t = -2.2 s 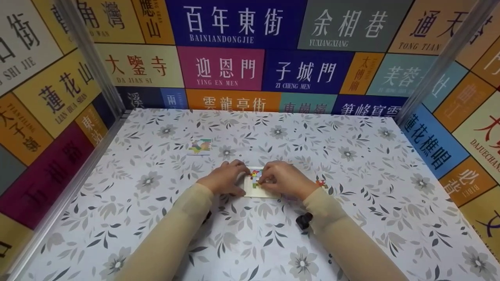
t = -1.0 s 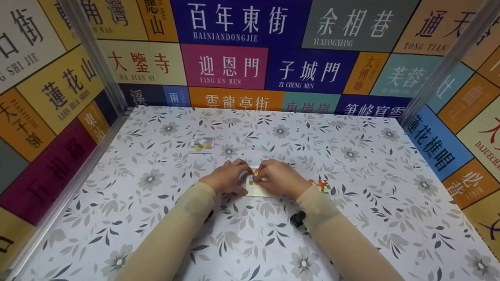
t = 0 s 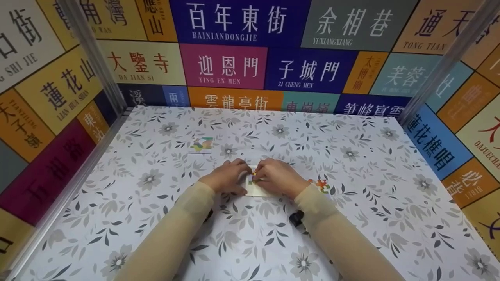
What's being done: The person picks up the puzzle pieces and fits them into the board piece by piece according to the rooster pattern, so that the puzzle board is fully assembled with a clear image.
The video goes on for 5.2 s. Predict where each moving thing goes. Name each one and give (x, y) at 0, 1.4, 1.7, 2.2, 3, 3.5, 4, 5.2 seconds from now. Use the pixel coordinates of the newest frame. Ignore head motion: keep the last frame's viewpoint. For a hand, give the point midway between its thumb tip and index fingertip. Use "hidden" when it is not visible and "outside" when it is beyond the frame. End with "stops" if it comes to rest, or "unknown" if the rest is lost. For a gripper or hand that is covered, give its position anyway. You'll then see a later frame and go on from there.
right hand: (260, 179) (260, 179) (266, 178) (276, 178) (294, 179) (300, 178) (308, 177) (315, 180)

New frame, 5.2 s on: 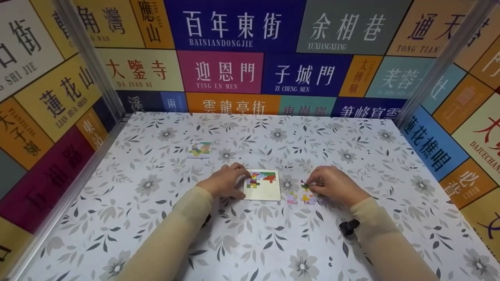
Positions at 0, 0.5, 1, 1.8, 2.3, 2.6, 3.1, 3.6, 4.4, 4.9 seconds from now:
dark green and blue puzzle piece: (305, 187) (305, 185) (300, 185) (289, 187) (278, 185) (275, 186) (270, 186) (264, 186) (260, 185) (260, 185)
right hand: (312, 183) (312, 182) (307, 183) (295, 183) (286, 182) (283, 182) (277, 182) (272, 183) stops

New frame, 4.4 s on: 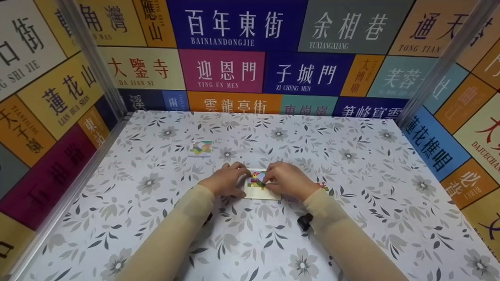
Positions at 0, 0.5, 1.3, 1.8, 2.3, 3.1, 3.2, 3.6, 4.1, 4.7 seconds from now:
right hand: (269, 181) (269, 181) (276, 181) (290, 182) (298, 182) (309, 181) (310, 181) (316, 181) (322, 182) (327, 183)

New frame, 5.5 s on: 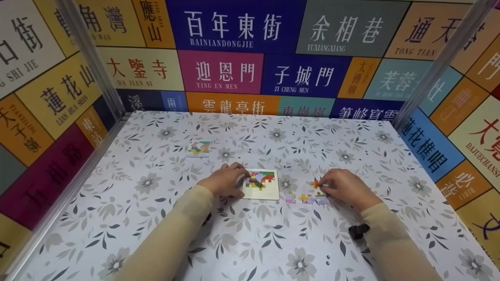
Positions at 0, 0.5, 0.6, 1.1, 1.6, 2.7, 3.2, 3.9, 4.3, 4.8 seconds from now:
orange and red puzzle piece: (316, 184) (312, 184) (311, 183) (307, 182) (297, 181) (277, 181) (270, 182) stops
right hand: (324, 184) (320, 183) (319, 183) (315, 183) (306, 181) (286, 182) (277, 183) stops

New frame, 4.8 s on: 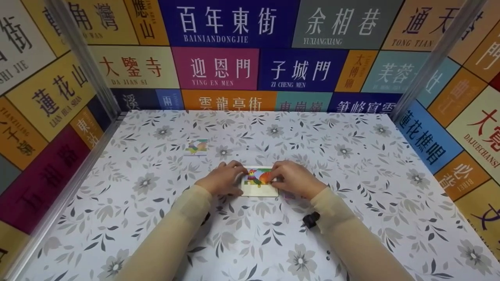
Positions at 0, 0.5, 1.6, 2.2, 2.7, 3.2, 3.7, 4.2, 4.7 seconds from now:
pink and lilac puzzle piece: (289, 196) (289, 196) (289, 196) (289, 196) (289, 196) (290, 194) (288, 190) (284, 189) (277, 188)
right hand: (273, 180) (279, 180) (298, 183) (297, 191) (296, 193) (296, 192) (295, 189) (290, 188) (284, 187)

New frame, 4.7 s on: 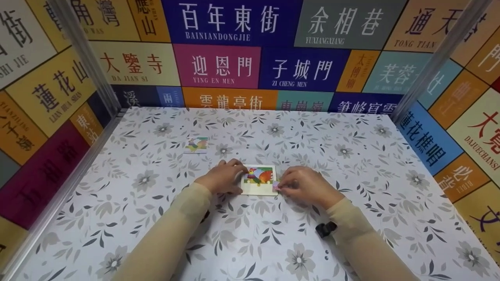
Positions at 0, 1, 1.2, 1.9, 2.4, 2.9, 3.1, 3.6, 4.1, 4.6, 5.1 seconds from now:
pink and lilac puzzle piece: (277, 187) (258, 187) (254, 187) (249, 187) stops
right hand: (284, 186) (264, 186) (260, 186) (256, 186) (256, 187) (265, 184) (269, 185) (276, 186) (285, 186) (294, 186) (302, 186)

